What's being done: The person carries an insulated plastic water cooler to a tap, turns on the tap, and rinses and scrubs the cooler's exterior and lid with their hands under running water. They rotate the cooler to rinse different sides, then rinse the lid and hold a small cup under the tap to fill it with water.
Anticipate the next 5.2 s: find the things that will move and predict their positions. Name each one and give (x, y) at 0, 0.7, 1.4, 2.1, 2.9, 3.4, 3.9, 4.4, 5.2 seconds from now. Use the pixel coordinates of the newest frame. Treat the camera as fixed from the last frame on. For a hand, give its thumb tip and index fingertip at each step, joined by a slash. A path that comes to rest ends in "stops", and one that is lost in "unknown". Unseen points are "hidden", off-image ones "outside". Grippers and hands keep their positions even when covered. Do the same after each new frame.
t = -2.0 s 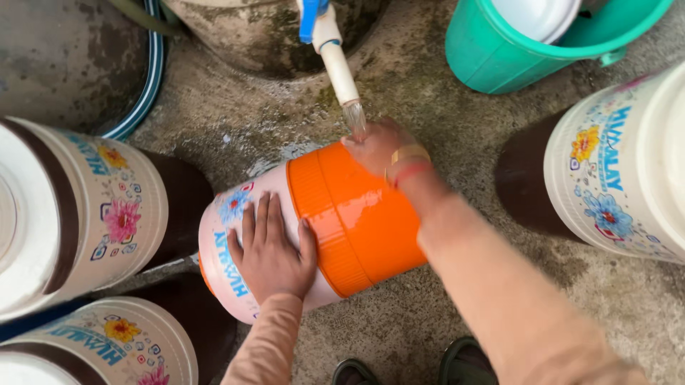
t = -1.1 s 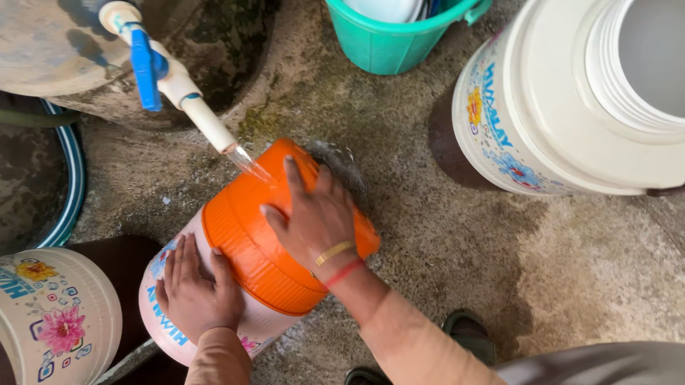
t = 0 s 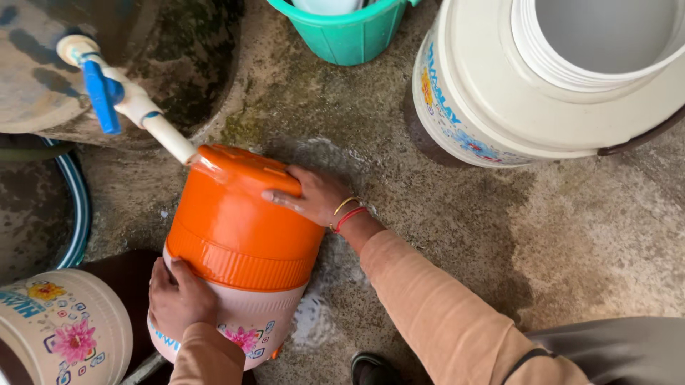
orange and pink water cooler: (240, 259) (232, 291) (232, 279) (240, 290) (246, 295) (240, 280) (234, 291) (238, 281) (239, 278)
left hand: (173, 256)/(158, 255) (260, 254)/(212, 233) (244, 250)/(201, 223) (264, 260)/(216, 239) (282, 274)/(231, 256) (255, 257)/(212, 235) (258, 255)/(211, 234) (251, 249)/(205, 230) (264, 239)/(214, 223)
right hand: (266, 198)/(281, 182) (230, 195)/(240, 182) (234, 226)/(231, 188) (230, 177)/(232, 186) (236, 192)/(232, 194) (241, 228)/(232, 197) (212, 182)/(217, 195) (291, 205)/(297, 225) (226, 174)/(236, 167)

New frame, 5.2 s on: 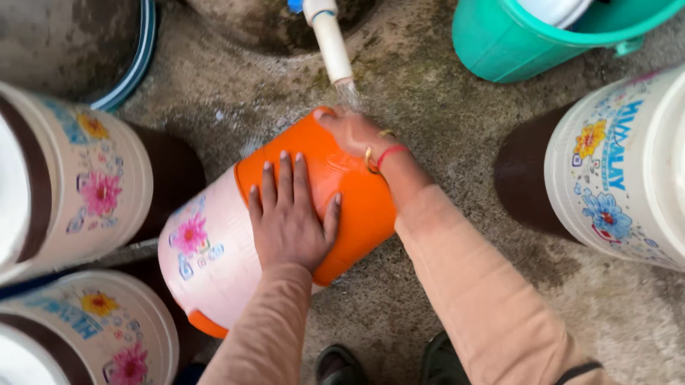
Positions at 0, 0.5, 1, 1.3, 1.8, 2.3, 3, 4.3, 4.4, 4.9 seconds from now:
orange and pink water cooler: (280, 219) (273, 216) (283, 219) (260, 215) (274, 216) (283, 215) (289, 219) (291, 210) (289, 209) (335, 196)
left hand: (337, 196)/(296, 155) (331, 182)/(291, 143) (335, 194)/(294, 154) (319, 181)/(283, 141) (327, 197)/(290, 155) (333, 190)/(293, 150) (350, 196)/(307, 156) (348, 188)/(312, 150) (345, 182)/(314, 145) (385, 154)/(370, 128)
right hand: (316, 115)/(321, 113) (390, 158)/(377, 154) (370, 144)/(347, 165) (341, 168)/(360, 151) (303, 123)/(305, 114) (405, 165)/(374, 174) (360, 95)/(341, 101) (405, 163)/(393, 166) (401, 165)/(392, 168) (425, 124)/(444, 117)

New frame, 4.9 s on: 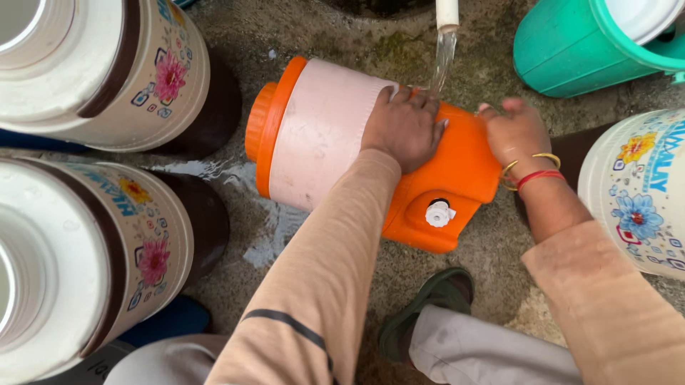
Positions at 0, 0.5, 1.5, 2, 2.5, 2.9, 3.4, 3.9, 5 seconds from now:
orange and pink water cooler: (375, 155) (375, 127) (375, 126) (371, 128) (372, 125) (383, 123) (386, 116) (388, 124) (373, 125)
left hand: (443, 121)/(431, 95) (460, 93)/(440, 92) (430, 219)/(437, 201) (419, 221)/(447, 195) (433, 221)/(429, 182) (419, 127)/(425, 92) (393, 109)/(399, 76) (391, 119)/(398, 87) unknown
right hand: (481, 106)/(493, 108) (469, 93)/(467, 101) (465, 96)/(471, 103) (467, 102)/(471, 106) (467, 102)/(472, 106) (468, 91)/(468, 100) (392, 110)/(446, 101) (406, 174)/(429, 153) (461, 146)/(460, 157)

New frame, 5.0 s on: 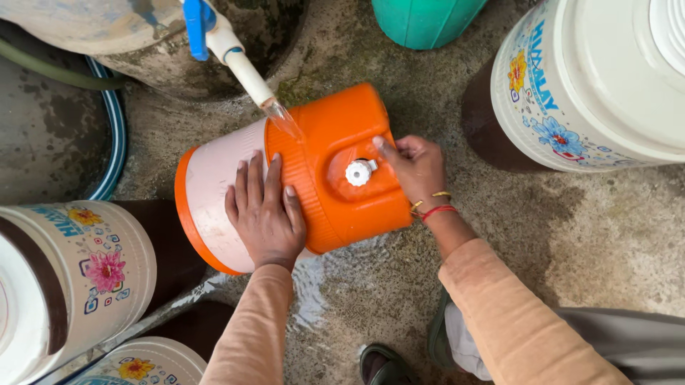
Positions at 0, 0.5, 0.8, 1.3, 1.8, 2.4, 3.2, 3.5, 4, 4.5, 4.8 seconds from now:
orange and pink water cooler: (294, 180) (296, 182) (294, 189) (295, 189) (298, 185) (363, 175) (348, 154) (351, 156) (341, 138) (332, 128) (337, 128)
right hand: (380, 146)/(389, 154) (401, 153)/(391, 144) (376, 163)/(379, 150) (402, 155)/(394, 148) (414, 141)/(405, 153) (442, 104)/(436, 75) (344, 95)/(343, 81) (348, 100)/(346, 85) (321, 56)/(347, 67) (321, 184)/(310, 139) (300, 96)/(307, 65)

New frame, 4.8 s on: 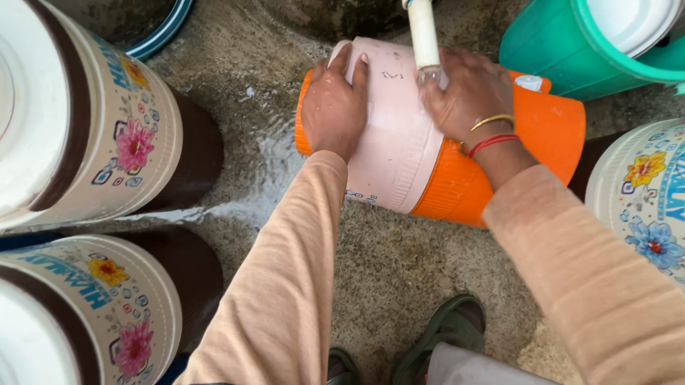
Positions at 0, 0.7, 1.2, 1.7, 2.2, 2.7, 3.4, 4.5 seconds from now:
orange and pink water cooler: (439, 133) (476, 183) (460, 185) (465, 174) (471, 184) (475, 176) (476, 161) (473, 181)
left hand: (362, 59)/(345, 44) (415, 164)/(394, 130) (393, 101)/(385, 87) (431, 107)/(420, 93) (408, 116)/(388, 100) (418, 101)/(396, 88) (376, 192)/(356, 177) (446, 131)/(438, 124)
right hand: (425, 82)/(442, 58) (459, 143)/(471, 114) (436, 136)/(453, 109) (451, 119)/(456, 100) (451, 152)/(458, 125) (463, 127)/(465, 108) (473, 88)/(473, 85) (465, 137)/(468, 116)

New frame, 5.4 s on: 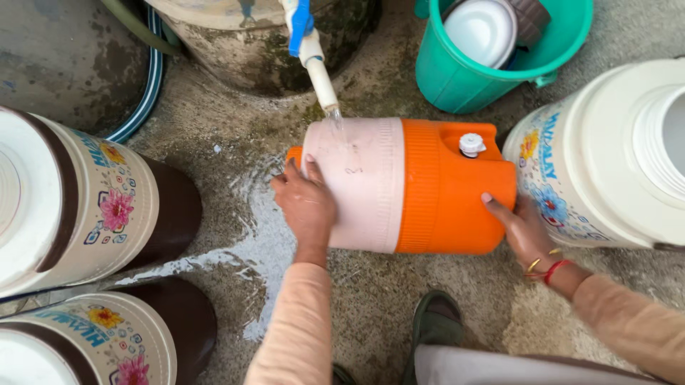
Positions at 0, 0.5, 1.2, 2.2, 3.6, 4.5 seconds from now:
orange and pink water cooler: (401, 187) (383, 197) (375, 195) (384, 206) (374, 188) (374, 191)
left hand: (316, 163)/(293, 155) (307, 188)/(278, 187) (301, 165)/(270, 172) (309, 181)/(301, 163) (303, 148)/(305, 145) (301, 150)/(301, 145)
right hand: (484, 197)/(487, 189) (469, 201)/(459, 193) (461, 226)/(474, 202) (343, 143)/(362, 150) (364, 212)/(341, 175) (368, 191)/(362, 154)

